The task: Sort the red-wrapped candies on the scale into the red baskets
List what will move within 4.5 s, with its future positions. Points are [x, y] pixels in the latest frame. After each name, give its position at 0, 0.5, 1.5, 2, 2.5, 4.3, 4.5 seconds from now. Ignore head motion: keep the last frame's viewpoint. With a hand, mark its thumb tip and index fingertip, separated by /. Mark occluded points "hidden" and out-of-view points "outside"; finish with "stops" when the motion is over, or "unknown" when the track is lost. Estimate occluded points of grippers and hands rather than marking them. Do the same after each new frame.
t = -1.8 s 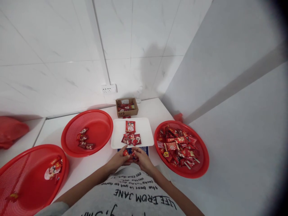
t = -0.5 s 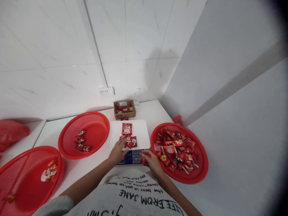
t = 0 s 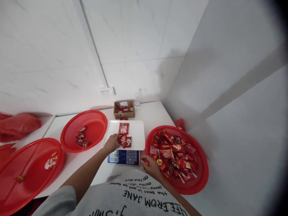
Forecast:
dark red candy packet: [120, 139] [119, 139] [103, 134] [98, 135] hidden hidden hidden
left hand: [119, 145]/[121, 134] [119, 142]/[119, 137] [106, 136]/[103, 138] [102, 131]/[100, 134] unknown
right hand: [142, 161]/[140, 160] [142, 160]/[141, 160] [142, 158]/[143, 157] [141, 156]/[144, 155] stops

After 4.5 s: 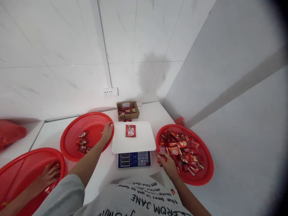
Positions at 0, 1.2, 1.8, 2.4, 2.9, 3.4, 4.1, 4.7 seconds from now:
large red packet with white cartoon: [130, 131] [105, 133] stops
small red candies: [163, 158] [162, 159] [148, 160] [130, 140] [130, 138] stops
left hand: [115, 125]/[113, 121] [109, 131]/[108, 129] [134, 150]/[137, 151] [128, 136]/[131, 137] [130, 146]/[132, 145] [132, 151]/[134, 151] [130, 152]/[131, 152] [131, 153]/[131, 154]
right hand: [158, 155]/[158, 154] [159, 156]/[158, 155] [148, 158]/[146, 153] [151, 155]/[150, 143] [167, 161]/[169, 155] [162, 155]/[165, 148] unknown

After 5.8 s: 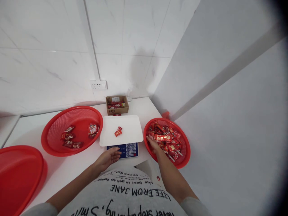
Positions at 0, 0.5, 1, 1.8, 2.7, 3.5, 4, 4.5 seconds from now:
pink candy packet: hidden hidden [164, 140] [126, 149] [128, 129] stops
red packet with yellow label: hidden hidden [158, 139] [121, 157] [123, 158] [118, 138] stops
left hand: [118, 148]/[118, 149] [119, 148]/[120, 149] [121, 148]/[122, 149] [120, 152]/[123, 149] [123, 152]/[124, 153] [122, 148]/[122, 149] [122, 152]/[121, 152] [122, 151]/[121, 151]

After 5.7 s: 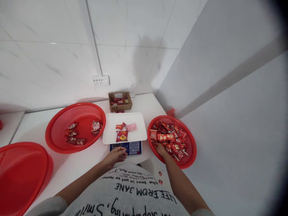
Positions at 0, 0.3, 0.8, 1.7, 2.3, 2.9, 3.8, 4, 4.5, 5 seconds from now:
small red candies: [121, 127] [121, 127] [121, 127] [121, 127] [121, 127] [121, 127] [127, 124] stops
pink candy packet: [131, 127] [131, 127] [131, 127] [131, 127] [131, 127] [133, 132] [128, 137] stops
red packet with yellow label: [122, 136] [122, 136] [122, 136] [122, 135] hidden hidden [114, 126] stops
small orange-red candy: hidden [161, 142] [134, 130] [119, 136] stops
left hand: [127, 150]/[126, 150] [125, 151]/[124, 151] [123, 151]/[122, 150] [126, 140]/[122, 126] [131, 134]/[126, 123] [132, 136]/[134, 128] [131, 134]/[133, 125] [133, 132]/[131, 123] [124, 130]/[120, 122] [130, 132]/[125, 124]
right hand: [153, 147]/[150, 145] [157, 142]/[156, 142] [131, 132]/[130, 130] [134, 132]/[132, 125] [141, 131]/[141, 125] [157, 148]/[155, 143] [156, 148]/[153, 144] [156, 148]/[153, 145] [156, 148]/[152, 146] [155, 147]/[151, 147]

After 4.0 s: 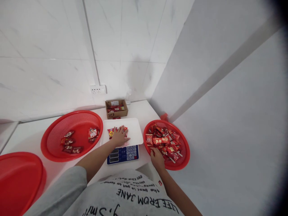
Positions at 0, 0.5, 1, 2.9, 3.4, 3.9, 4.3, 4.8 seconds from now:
red plastic basket: [14, 185] [14, 185] [14, 185] outside outside outside [6, 138] [53, 132]
left hand: [129, 137]/[127, 129] [121, 135]/[117, 128] [127, 137]/[121, 130] [49, 154]/[28, 158] [46, 153]/[34, 151] [43, 153]/[34, 149] [26, 163]/[33, 149] [20, 168]/[39, 152]

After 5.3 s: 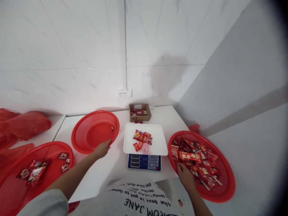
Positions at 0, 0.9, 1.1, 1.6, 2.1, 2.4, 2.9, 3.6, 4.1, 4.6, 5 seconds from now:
red plastic basket: [95, 131] [103, 139] stops
pink candy packet: [145, 148] [145, 148] [145, 148] [146, 148] [144, 148] [134, 153] [116, 146] [113, 148] [113, 148] [113, 148] hidden
red packet with yellow label: [138, 135] [138, 135] [138, 135] [138, 135] [138, 135] [138, 135] [138, 135] [138, 135] [139, 135] [130, 148] [113, 148]
small orange-red candy: [138, 146] [136, 143] [124, 137] [115, 145] [113, 149] [113, 149] hidden hidden hidden hidden hidden
left hand: [109, 146]/[111, 140] [136, 145]/[139, 144] [126, 138]/[128, 136] [121, 148]/[121, 146] [122, 151]/[123, 149] [136, 153]/[136, 151] [114, 147]/[114, 143] [122, 148]/[123, 148] [130, 152]/[130, 151] [129, 144]/[132, 144] [112, 146]/[113, 144]
right hand: [178, 165]/[175, 164] [178, 164]/[175, 164] [178, 164]/[176, 164] [155, 153]/[153, 148] [148, 153]/[142, 147] [139, 154]/[136, 149] [143, 142]/[146, 134] [144, 140]/[142, 140] [142, 139]/[140, 138] [137, 152]/[133, 150] [142, 143]/[145, 134]

